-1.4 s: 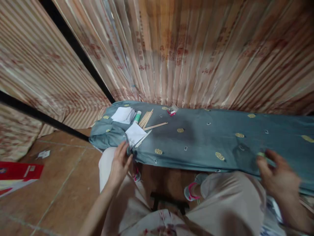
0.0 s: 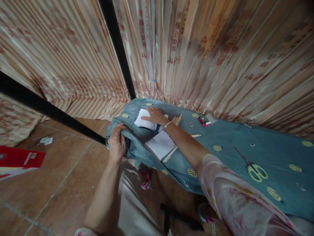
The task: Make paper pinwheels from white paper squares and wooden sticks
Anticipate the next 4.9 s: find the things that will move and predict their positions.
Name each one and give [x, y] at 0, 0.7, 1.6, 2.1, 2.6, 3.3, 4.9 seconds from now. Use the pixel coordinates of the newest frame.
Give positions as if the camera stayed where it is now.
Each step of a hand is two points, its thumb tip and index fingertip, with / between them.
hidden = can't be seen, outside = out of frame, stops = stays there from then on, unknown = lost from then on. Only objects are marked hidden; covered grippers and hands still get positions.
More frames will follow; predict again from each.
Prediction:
white paper square: [161, 145] [161, 145] [161, 145] [161, 145] [161, 145] [166, 142] [251, 200]
teal pineapple-print cloth: [231, 161] [231, 160] [231, 160] [230, 159] [229, 158] [233, 157] [241, 160]
left hand: [121, 135]/[126, 129] [130, 126]/[130, 118] [135, 126]/[135, 121] [132, 124]/[133, 122] [149, 137]/[141, 120] [136, 129]/[137, 121] [142, 128]/[139, 118]
right hand: [140, 118]/[146, 112] [140, 125]/[143, 116] [154, 110]/[152, 112] [150, 110]/[151, 112] unknown

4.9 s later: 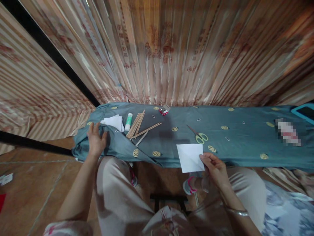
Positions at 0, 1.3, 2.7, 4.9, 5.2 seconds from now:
white paper square: [190, 158] [185, 146] [187, 142] stops
bunch of wooden sticks: [136, 125] [139, 124] [148, 126] stops
small red box of pins: [164, 111] [164, 111] [164, 111] hidden [146, 106]
white pen: [142, 138] [142, 138] [142, 123] [146, 123] [146, 123]
left hand: [107, 132]/[102, 124] [136, 144]/[139, 141] [142, 123]/[140, 120] unknown
right hand: [200, 156]/[202, 157] [192, 143]/[192, 143] [194, 139]/[194, 141] stops

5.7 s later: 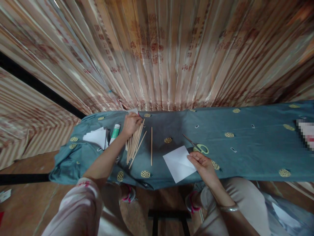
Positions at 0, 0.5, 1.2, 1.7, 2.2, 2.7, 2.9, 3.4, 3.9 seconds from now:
green-handled scissors: [197, 146] [197, 146] [197, 146] [197, 146] [197, 146] [197, 146] [192, 143] [213, 142] [213, 142]
white paper square: [180, 164] [179, 164] [180, 165] [180, 166] [180, 164] [174, 156] [175, 159] [183, 156] [180, 157]
bunch of wooden sticks: [134, 142] [134, 142] [134, 142] [135, 139] [134, 134] [132, 140] stops
single wooden stick: [152, 146] [152, 146] [152, 146] [150, 144] [138, 134] [146, 158] [146, 158] [146, 158] [146, 148]
left hand: [141, 120]/[142, 121] [134, 119]/[137, 120] [133, 120]/[134, 120] [151, 148]/[143, 131] [134, 143]/[130, 133] [155, 161]/[160, 148] [161, 161]/[168, 159] [174, 161]/[176, 158] [142, 151]/[143, 143]
right hand: [188, 156]/[189, 159] [187, 156]/[189, 159] [188, 157]/[189, 160] [189, 159]/[189, 160] [189, 158]/[189, 159] [184, 154]/[183, 155] [189, 150]/[186, 146] [193, 157]/[191, 146] [177, 178]/[176, 163]

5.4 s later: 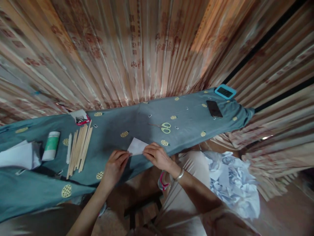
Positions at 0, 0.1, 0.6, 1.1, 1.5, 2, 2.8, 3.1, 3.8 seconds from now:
left hand: [128, 157]/[132, 155] [129, 157]/[132, 155] [129, 155]/[131, 156] [131, 159]/[133, 149] [139, 166]/[138, 152] [141, 166]/[138, 152] [141, 166]/[138, 152] [137, 168]/[136, 153] [127, 172]/[126, 158]
right hand: [143, 154]/[142, 156] [143, 154]/[142, 155] [145, 149]/[144, 151] [146, 146]/[147, 149] [146, 145]/[147, 148] [146, 145]/[147, 148] [144, 145]/[145, 147] [146, 148]/[147, 146] [148, 149]/[148, 147]

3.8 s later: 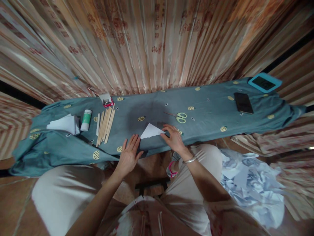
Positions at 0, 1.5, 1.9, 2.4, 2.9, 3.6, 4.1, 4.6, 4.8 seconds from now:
white paper square: [151, 131] [148, 138] [145, 138] [144, 138] [144, 138] [144, 136] [145, 136] stops
left hand: [141, 150]/[141, 138] [140, 145]/[144, 144] [139, 146]/[140, 146] [137, 145]/[139, 146] [135, 144]/[135, 147] [146, 151]/[148, 139] [147, 151]/[148, 139] [147, 153]/[147, 140] [141, 154]/[144, 142]
right hand: [161, 134]/[161, 132] [159, 141]/[151, 138] [152, 141]/[152, 143] [151, 137]/[152, 141] [150, 134]/[152, 137] [149, 133]/[152, 137] [149, 133]/[151, 136] [148, 137]/[151, 135] [154, 135]/[155, 134]

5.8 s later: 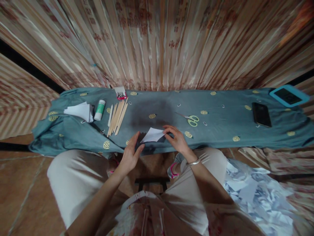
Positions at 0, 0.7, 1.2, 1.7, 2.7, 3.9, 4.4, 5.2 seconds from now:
green-handled scissors: [188, 119] [188, 119] [188, 119] [188, 119] [168, 124] [162, 121] stops
white paper square: [153, 136] [152, 133] [152, 132] [152, 134] [151, 129] [131, 127] [126, 131] [138, 124]
left hand: [143, 144]/[140, 133] [150, 133]/[146, 137] [152, 133]/[145, 139] [151, 134]/[146, 138] [149, 129]/[148, 129] [128, 125]/[130, 127] [123, 126]/[126, 131] [136, 126]/[135, 125]
right hand: [166, 135]/[163, 135] [166, 131]/[162, 132] [175, 124]/[172, 122] [191, 122]/[189, 119] [162, 126]/[162, 125] unknown

